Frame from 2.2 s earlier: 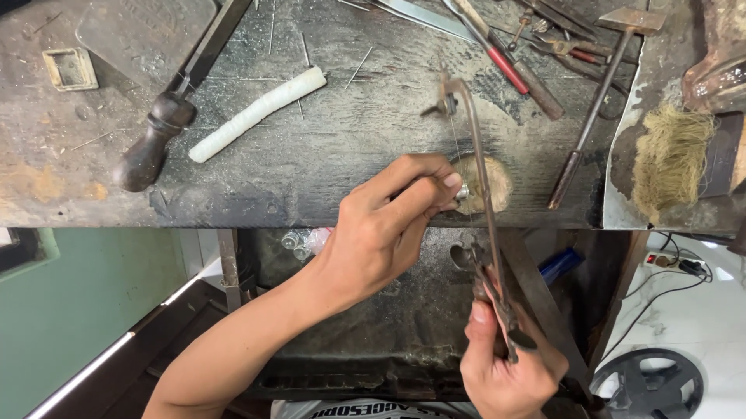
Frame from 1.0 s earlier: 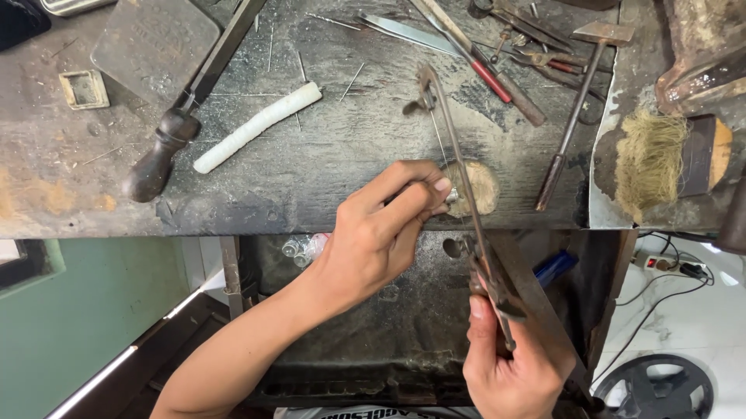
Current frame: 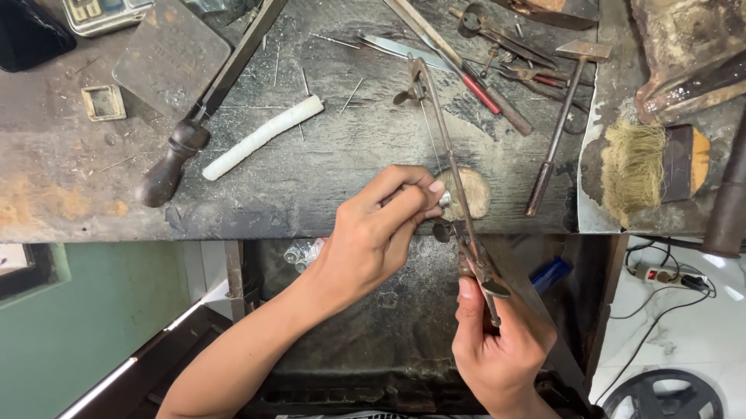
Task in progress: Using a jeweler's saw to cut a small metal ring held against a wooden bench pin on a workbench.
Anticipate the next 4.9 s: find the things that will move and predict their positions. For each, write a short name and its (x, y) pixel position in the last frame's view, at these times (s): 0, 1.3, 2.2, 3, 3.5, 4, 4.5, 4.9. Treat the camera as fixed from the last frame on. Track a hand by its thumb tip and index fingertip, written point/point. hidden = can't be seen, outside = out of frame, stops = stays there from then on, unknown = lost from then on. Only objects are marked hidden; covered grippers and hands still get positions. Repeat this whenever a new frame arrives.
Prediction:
jeweler's saw: (460, 196) (481, 251) (456, 192) (464, 230) (461, 217) (460, 197) (459, 192) (471, 239)
left hand: (426, 201)/(426, 206) (429, 200)/(427, 203) (431, 203)/(426, 203) (429, 202)/(422, 210) (431, 203)/(441, 186) (433, 201)/(436, 197) (428, 203)/(433, 197) (433, 204)/(426, 207)
right hand: (468, 283)/(473, 259) (475, 321)/(480, 300) (465, 281)/(471, 266) (462, 304)/(470, 288) (470, 301)/(480, 276) (467, 285)/(479, 262) (462, 284)/(468, 265) (461, 306)/(470, 286)

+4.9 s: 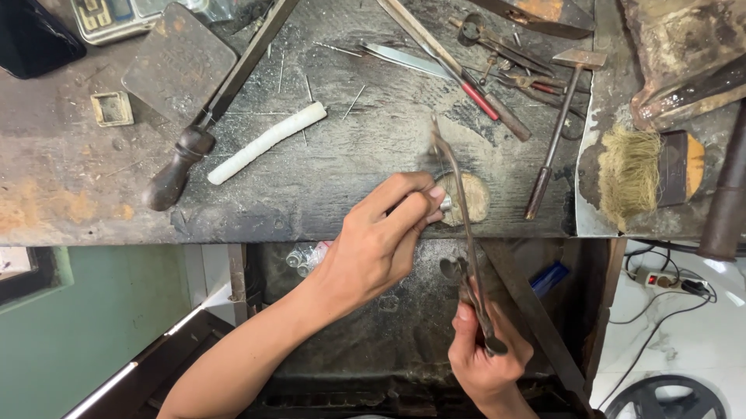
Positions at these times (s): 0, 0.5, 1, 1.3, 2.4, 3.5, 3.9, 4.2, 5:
jeweler's saw: (471, 242) (462, 213) (462, 199) (459, 199) (472, 221) (588, 229) (570, 218) (559, 217) (560, 220)
small silver ring: (445, 203) (444, 200) (445, 201) (445, 201) (446, 202) (427, 185) (418, 181) (422, 179) (428, 181)
left hand: (433, 207)/(427, 210) (432, 206)/(440, 194) (431, 204)/(428, 208) (429, 207)/(433, 201) (430, 204)/(433, 204) (419, 193)/(436, 178) (398, 187)/(436, 167) (413, 198)/(437, 157) (430, 200)/(430, 173)
right hand: (461, 309)/(471, 288) (471, 299)/(482, 277) (467, 287)/(475, 268) (467, 283)/(476, 265) (463, 296)/(465, 276) (521, 306)/(522, 290) (508, 294)/(513, 274) stops

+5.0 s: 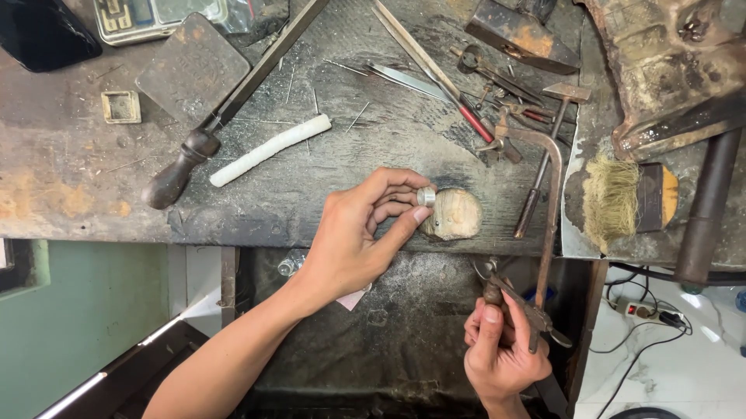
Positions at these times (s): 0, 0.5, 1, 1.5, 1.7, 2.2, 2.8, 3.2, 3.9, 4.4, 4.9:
jeweler's saw: (548, 242) (552, 243) (558, 251) (487, 269) (448, 274) (438, 270) (554, 251) (538, 250) (508, 242) (501, 241) (523, 245)
small silver ring: (425, 197) (422, 206) (390, 202) (390, 202) (390, 202) (390, 202) (433, 209) (463, 214) stops
white wax stick: (269, 148) (269, 148) (288, 138) (378, 258) (397, 310) (333, 213) (289, 184) stops
left hand: (428, 214)/(429, 189) (425, 218)/(411, 205) (290, 161)/(282, 142) (377, 282)/(386, 248) (404, 317)/(415, 290) (332, 231)/(334, 196) (436, 222)/(440, 199) (465, 225)/(466, 208) (458, 223)/(465, 207) (459, 225)/(460, 218) (461, 214)/(461, 212)
right hand: (495, 308)/(499, 290) (498, 307)/(502, 287) (500, 316)/(503, 299) (460, 338)/(467, 315) (449, 344)/(455, 319) (443, 339)/(454, 316) (485, 326)/(510, 294) (484, 339)/(515, 304) (482, 322)/(481, 304) (481, 319)/(474, 301) (490, 328)/(486, 306)

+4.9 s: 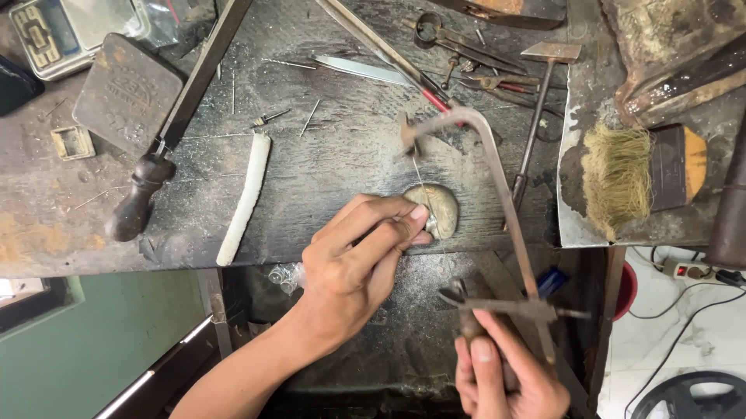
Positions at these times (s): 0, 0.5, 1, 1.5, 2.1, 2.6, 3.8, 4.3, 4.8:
jeweler's saw: (515, 239) (506, 244) (489, 260) (480, 226) (480, 243) (481, 277) (488, 277) (472, 233) (482, 277)
right hand: (480, 335)/(477, 310) (475, 340)/(476, 316) (475, 356)/(467, 328) (461, 324)/(464, 297) (467, 333)/(465, 310) (473, 363)/(468, 335) (476, 357)/(474, 344) (463, 324)/(465, 298) (490, 354)/(480, 341)

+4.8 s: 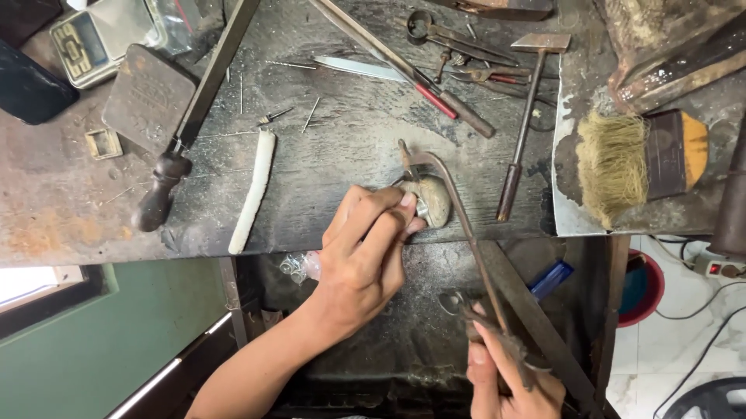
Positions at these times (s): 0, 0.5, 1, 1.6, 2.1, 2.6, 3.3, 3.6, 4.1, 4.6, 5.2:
jeweler's saw: (480, 265) (468, 226) (480, 258) (479, 263) (462, 235) (465, 237) (628, 263) (611, 251) (580, 254) (549, 245) (433, 223)
left hand: (410, 213)/(410, 212) (409, 211)/(411, 208) (407, 213)/(410, 214) (410, 214)/(408, 214) (409, 212)/(409, 218) (407, 213)/(408, 216) (408, 220)/(401, 188) (410, 221)/(398, 185) (411, 226)/(391, 187) (414, 222)/(408, 210) (404, 213)/(401, 212)
right hand: (486, 339)/(477, 327) (459, 315)/(461, 289) (472, 333)/(469, 310) (473, 336)/(473, 313) (455, 314)/(457, 287) (459, 320)/(462, 299) (521, 318)/(534, 293) (517, 318)/(531, 287) (511, 319)/(523, 289) (498, 311)/(514, 285) (445, 302)/(457, 273)

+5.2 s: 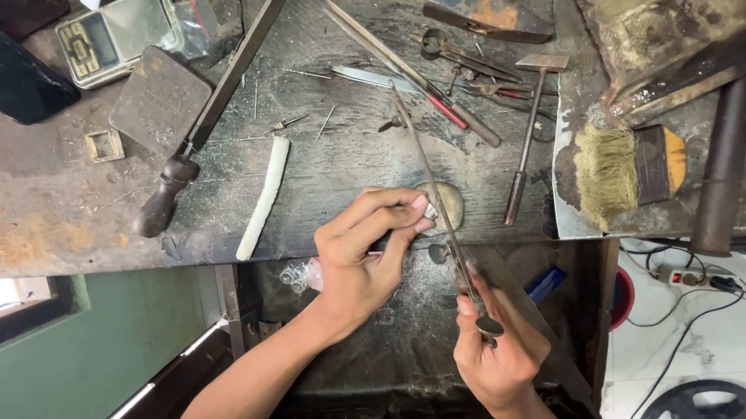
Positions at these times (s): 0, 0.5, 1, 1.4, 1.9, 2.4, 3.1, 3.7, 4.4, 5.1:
jeweler's saw: (448, 227) (454, 216) (460, 227) (468, 223) (487, 260) (510, 259) (482, 226) (478, 237) (468, 247) (470, 255)
right hand: (463, 302)/(472, 275) (461, 293)/(469, 270) (464, 300)/(468, 282) (472, 298)/(467, 277) (488, 338)/(482, 305) (512, 340)/(499, 318) (481, 307)/(481, 286) (485, 312)/(480, 285) (485, 322)/(475, 294) (490, 328)/(478, 306)

